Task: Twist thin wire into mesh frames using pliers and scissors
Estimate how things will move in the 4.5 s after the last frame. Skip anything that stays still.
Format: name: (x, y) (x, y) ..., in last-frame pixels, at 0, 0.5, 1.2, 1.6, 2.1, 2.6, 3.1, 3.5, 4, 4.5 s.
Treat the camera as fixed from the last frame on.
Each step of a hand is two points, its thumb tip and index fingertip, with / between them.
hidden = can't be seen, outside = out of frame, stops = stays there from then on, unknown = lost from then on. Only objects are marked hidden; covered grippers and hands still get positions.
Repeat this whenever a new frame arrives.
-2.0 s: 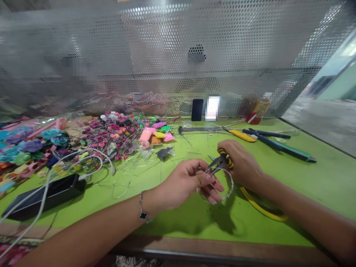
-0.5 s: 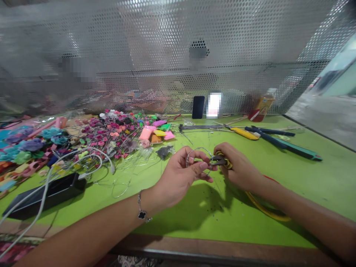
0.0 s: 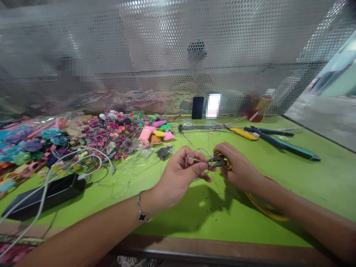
silver wire ring frame: (200, 163) (200, 163) (202, 166) (206, 171) (208, 176) (188, 161) (193, 167) (168, 147) (167, 149) (204, 190)
yellow and black long-nose pliers: (224, 162) (223, 162) (222, 169) (224, 173) (243, 159) (252, 152) (241, 157) stops
left hand: (211, 164)/(192, 165) (211, 163)/(191, 165) (216, 170)/(196, 168) (217, 174)/(201, 170) (216, 176)/(205, 171) (202, 161)/(191, 159) (195, 167)/(193, 160) (176, 143)/(170, 140) (175, 144)/(169, 141) (206, 185)/(207, 184)
right hand: (224, 165)/(216, 159) (223, 166)/(215, 160) (219, 169)/(216, 165) (215, 174)/(215, 172) unknown

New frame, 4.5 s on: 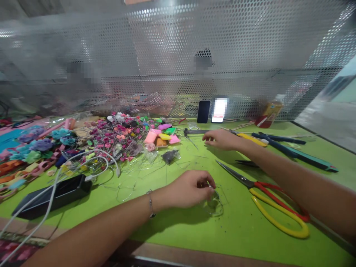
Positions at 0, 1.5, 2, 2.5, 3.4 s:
silver wire ring frame: (212, 197) (207, 195) (208, 198) (204, 197) (204, 197)
short thin wire piece: hidden hidden (181, 152) (191, 135) (204, 156)
left hand: (213, 191)/(214, 190) (202, 180)/(211, 185) (207, 195)/(213, 198) (194, 154)/(192, 144) (201, 157)/(203, 158)
right hand: (205, 141)/(203, 141) (193, 143)/(190, 145) (187, 154)/(183, 156) (193, 136)/(192, 138) (263, 199)/(263, 188)

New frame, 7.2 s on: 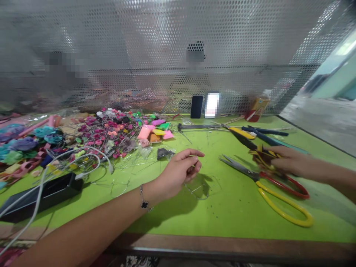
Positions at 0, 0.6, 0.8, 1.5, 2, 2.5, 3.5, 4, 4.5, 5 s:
silver wire ring frame: (197, 188) (197, 188) (197, 188) (197, 188) (197, 188) (197, 188) (198, 178) (201, 179) (202, 181) (202, 182)
yellow and black long-nose pliers: (240, 169) (230, 178) (234, 179) (230, 167) (234, 161) (241, 155) (257, 157) stops
short thin wire piece: hidden (196, 151) (197, 152) (194, 150) (198, 155) (201, 162) (214, 154) hidden hidden hidden
left hand: (199, 160)/(202, 158) (198, 152)/(199, 163) (202, 154)/(201, 166) (198, 153)/(200, 159) (205, 157)/(204, 155) (205, 157)/(200, 160) (198, 192)/(200, 170) (204, 182)/(204, 167) (207, 184)/(207, 171) (207, 181)/(208, 171)

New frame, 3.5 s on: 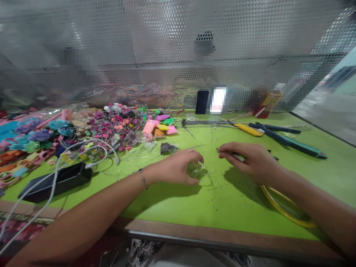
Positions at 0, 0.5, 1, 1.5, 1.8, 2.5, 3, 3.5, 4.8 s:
left hand: (200, 186)/(203, 166) (205, 176)/(206, 162) (209, 179)/(209, 167) (208, 176)/(210, 166) (210, 179)/(211, 168) (216, 180)/(211, 174) (214, 176)/(211, 174) (217, 174)/(210, 171) (211, 171)/(208, 177)
right hand: (222, 154)/(217, 156) (223, 159)/(215, 163) (224, 159)/(213, 163) (224, 158)/(213, 163) (224, 158)/(213, 163) (220, 160)/(210, 165) (221, 159)/(210, 164) (220, 158)/(211, 162) (233, 144)/(223, 139)

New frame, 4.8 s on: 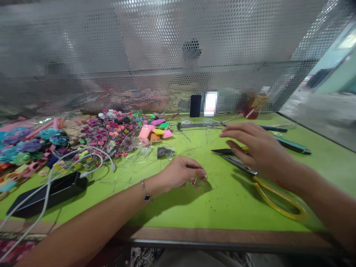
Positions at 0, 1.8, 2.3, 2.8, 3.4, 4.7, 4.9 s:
silver wire ring frame: (196, 179) (200, 183) (203, 196) (200, 191) (200, 182) (196, 167) (195, 167)
large scissors with red and yellow handles: (256, 179) hidden hidden (258, 185) (243, 190) stops
left hand: (208, 173)/(205, 178) (212, 176)/(209, 179) (218, 193)/(212, 194) (217, 190)/(209, 190) (210, 179)/(208, 181) (204, 175)/(199, 171) (203, 173)/(197, 168)

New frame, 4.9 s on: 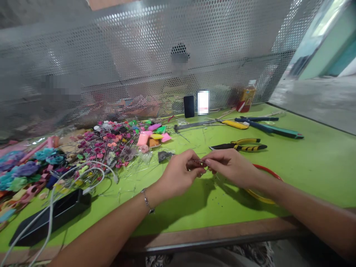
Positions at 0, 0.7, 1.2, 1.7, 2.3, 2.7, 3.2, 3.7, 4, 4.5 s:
left hand: (206, 171)/(200, 168) (202, 172)/(194, 167) (205, 178)/(197, 164) (205, 177)/(197, 166) (201, 177)/(201, 173) (205, 164)/(205, 164) (209, 164)/(200, 162) (209, 165)/(202, 163) (210, 167)/(199, 163) (209, 163)/(196, 161)
right hand: (203, 162)/(201, 168) (201, 163)/(203, 170) (199, 163)/(203, 172) (202, 171)/(202, 171) (201, 161)/(206, 170) (208, 159)/(207, 162) (202, 160)/(204, 161) (207, 159)/(204, 160) (206, 161)/(208, 163) (204, 155)/(209, 160)

